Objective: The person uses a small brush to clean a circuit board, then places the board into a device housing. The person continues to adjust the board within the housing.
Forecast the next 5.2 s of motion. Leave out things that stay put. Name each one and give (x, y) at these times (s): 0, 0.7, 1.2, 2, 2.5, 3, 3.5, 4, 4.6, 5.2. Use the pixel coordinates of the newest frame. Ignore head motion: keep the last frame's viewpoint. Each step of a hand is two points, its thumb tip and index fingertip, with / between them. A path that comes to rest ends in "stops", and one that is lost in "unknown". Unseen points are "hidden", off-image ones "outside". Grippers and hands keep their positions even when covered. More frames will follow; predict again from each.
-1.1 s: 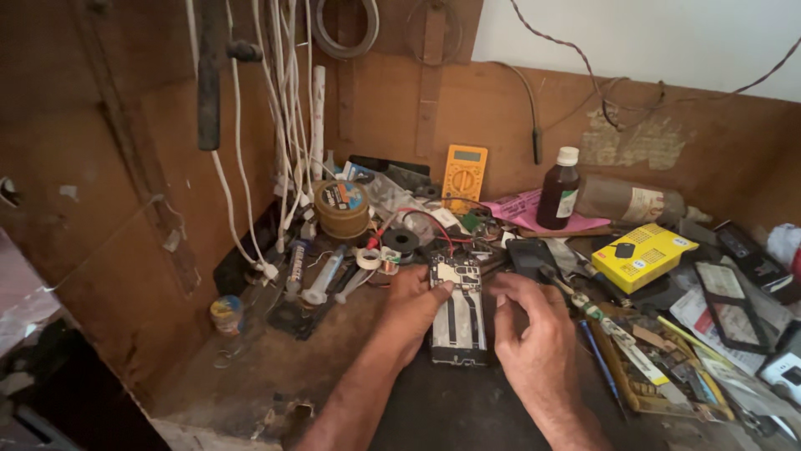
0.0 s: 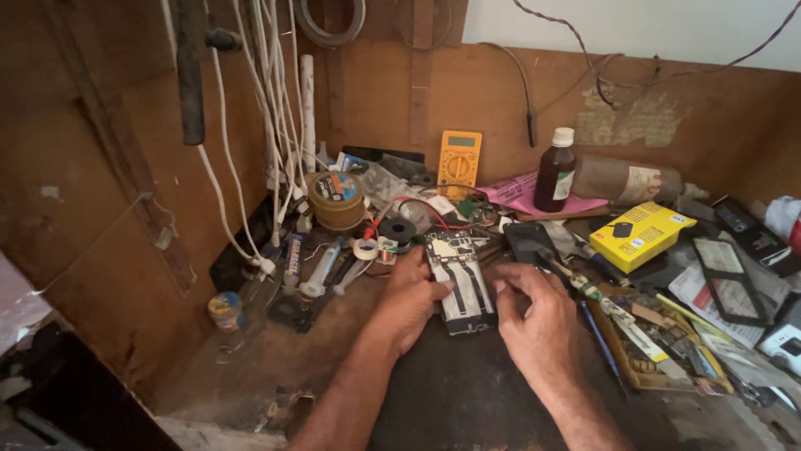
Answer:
left hand: (452, 288)/(453, 249) (445, 283)/(443, 246) (447, 283)/(444, 247) (449, 283)/(452, 248) (453, 287)/(455, 255) (449, 285)/(449, 251) (446, 284)/(446, 250) (444, 285)/(444, 250) (452, 290)/(459, 267) (453, 285)/(445, 242)
right hand: (504, 284)/(501, 270) (504, 288)/(502, 276) (498, 292)/(497, 283) (481, 299)/(484, 284) (477, 278)/(486, 292) (498, 254)/(493, 279) (505, 275)/(508, 267) (476, 302)/(471, 282) (478, 305)/(480, 261) (500, 283)/(521, 255)

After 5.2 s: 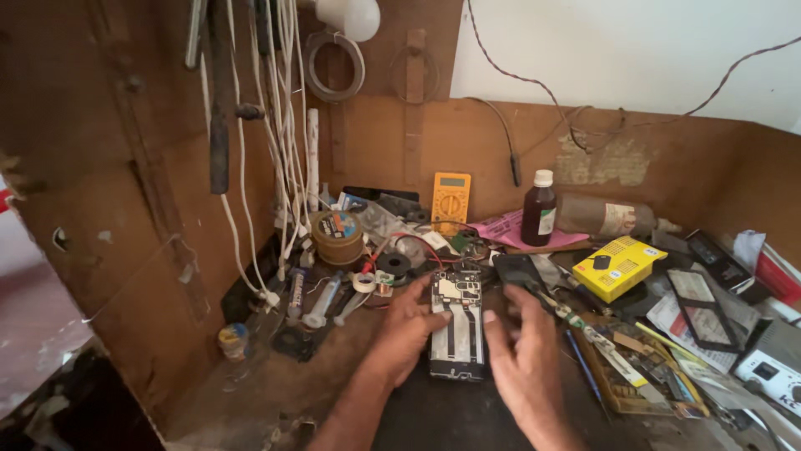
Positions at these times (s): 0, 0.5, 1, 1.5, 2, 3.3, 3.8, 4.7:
opened smartphone housing with circuit board: (457, 324) (457, 334) (460, 337) (463, 337) (461, 340) (461, 355) (458, 353) (478, 321)
left hand: (448, 317)/(440, 276) (452, 294)/(455, 290) (454, 301)/(457, 283) (459, 303)/(459, 284) (457, 306)/(459, 286) (447, 289)/(457, 301) (451, 297)/(454, 300) (499, 357)/(450, 254)
right hand: (492, 314)/(512, 287) (497, 314)/(501, 305) (475, 302)/(473, 303) (476, 294)/(473, 292) (479, 288)/(474, 300) (486, 296)/(474, 309) (473, 300)/(472, 311) (498, 281)/(487, 291)

